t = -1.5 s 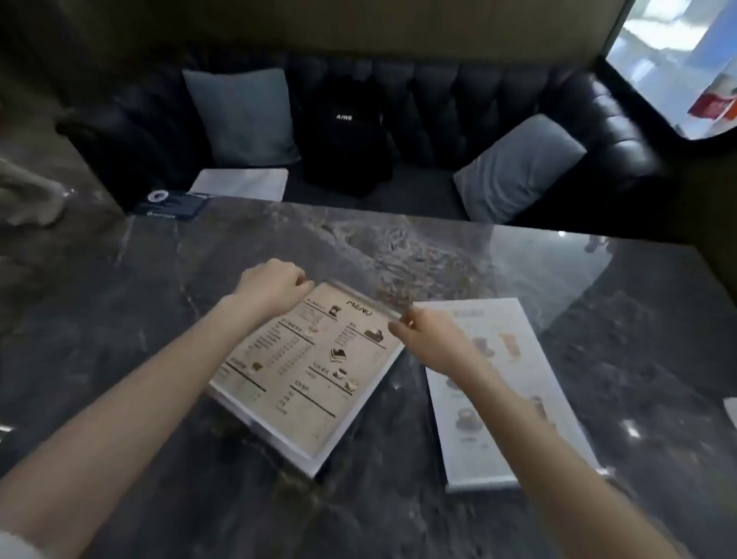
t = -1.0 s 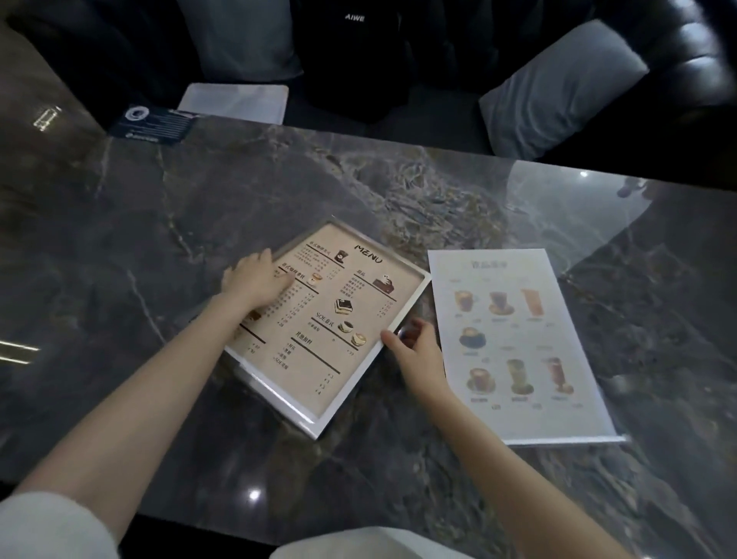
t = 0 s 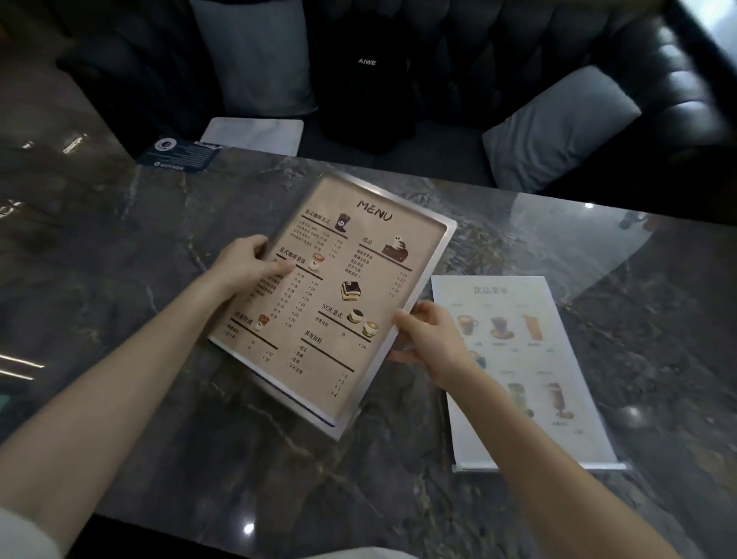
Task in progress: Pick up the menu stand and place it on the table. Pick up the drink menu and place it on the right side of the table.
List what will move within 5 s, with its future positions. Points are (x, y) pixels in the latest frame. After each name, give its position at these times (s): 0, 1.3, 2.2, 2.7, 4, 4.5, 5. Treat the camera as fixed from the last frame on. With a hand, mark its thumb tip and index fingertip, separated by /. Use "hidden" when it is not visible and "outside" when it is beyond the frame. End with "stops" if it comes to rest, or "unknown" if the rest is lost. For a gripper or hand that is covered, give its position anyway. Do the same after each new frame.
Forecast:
brown menu stand with metal frame: (333, 297) (316, 303) (313, 314) stops
white drink menu in clear stand: (515, 364) (515, 364) (515, 364) (511, 365) (695, 357) outside outside
left hand: (300, 264)/(278, 252) (273, 297)/(259, 251) (434, 401)/(422, 371) (472, 415)/(435, 371) (606, 358)/(588, 341) outside outside
right hand: (392, 309)/(391, 310) (369, 374)/(373, 370) (494, 368)/(486, 353) (570, 437)/(592, 394) (671, 459)/(677, 445) outside outside

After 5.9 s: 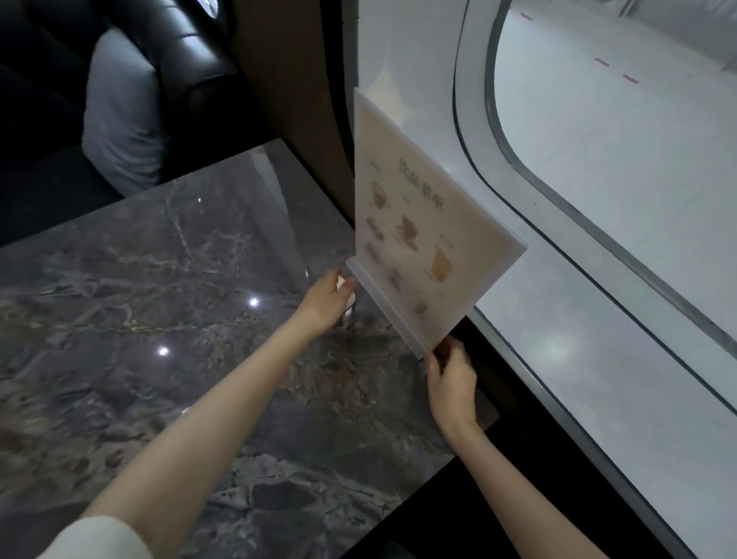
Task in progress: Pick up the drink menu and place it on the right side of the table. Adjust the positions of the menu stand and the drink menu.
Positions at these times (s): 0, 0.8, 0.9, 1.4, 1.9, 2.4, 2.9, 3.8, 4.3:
brown menu stand with metal frame: outside outside outside outside outside outside outside (190, 188) (289, 151)
left hand: (353, 274)/(344, 264) (47, 473)/(48, 429) outside outside outside outside outside (89, 168)/(129, 181) (222, 117)/(248, 128)
right hand: (430, 348)/(439, 338) (125, 441)/(146, 399) (46, 485)/(67, 432) outside outside outside outside (252, 260)/(262, 248) (313, 225)/(326, 231)

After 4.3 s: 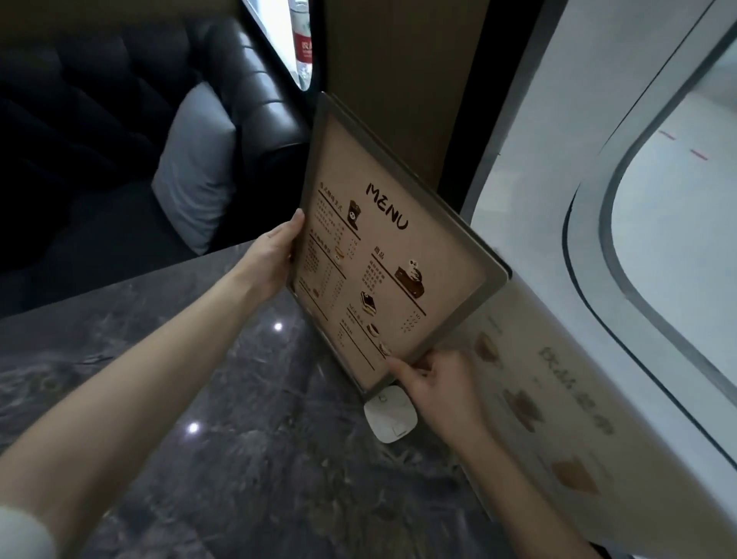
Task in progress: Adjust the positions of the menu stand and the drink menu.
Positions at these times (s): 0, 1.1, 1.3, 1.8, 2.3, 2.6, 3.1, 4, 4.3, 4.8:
brown menu stand with metal frame: (371, 260) (372, 263) (375, 266) (361, 284) (366, 275) (374, 271) (389, 265) (401, 266) (403, 273) (403, 273)
white drink menu in clear stand: (532, 421) (532, 421) (532, 421) (532, 421) (532, 421) (532, 421) (532, 421) (532, 421) (532, 421) (502, 388)
left hand: (303, 214)/(327, 226) (324, 224)/(333, 229) (321, 256)/(321, 254) (336, 341)/(351, 377) (338, 347)/(361, 345) (351, 343)/(369, 340) (362, 338)/(373, 334) (371, 344)/(379, 344) (416, 417)/(415, 393) (483, 496)/(449, 412)
right hand: (391, 357)/(402, 359) (375, 353)/(381, 338) (374, 355)/(381, 343) (400, 276)/(397, 284) (428, 252)/(433, 255) (447, 234)/(451, 239) (477, 235)/(474, 241) (474, 218)/(481, 240) (555, 255)/(539, 258) (564, 307)/(559, 323)

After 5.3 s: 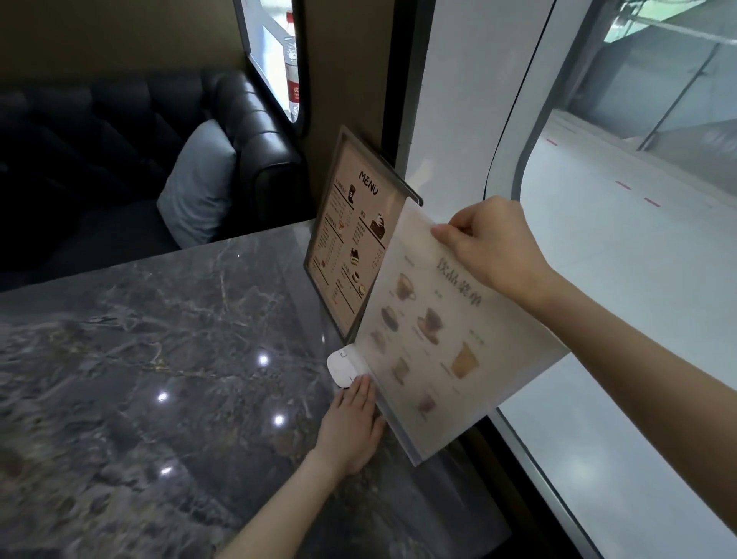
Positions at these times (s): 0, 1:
left hand: (385, 410)/(373, 373) (376, 390)/(369, 369)
right hand: (436, 215)/(458, 238) (437, 214)/(439, 192)

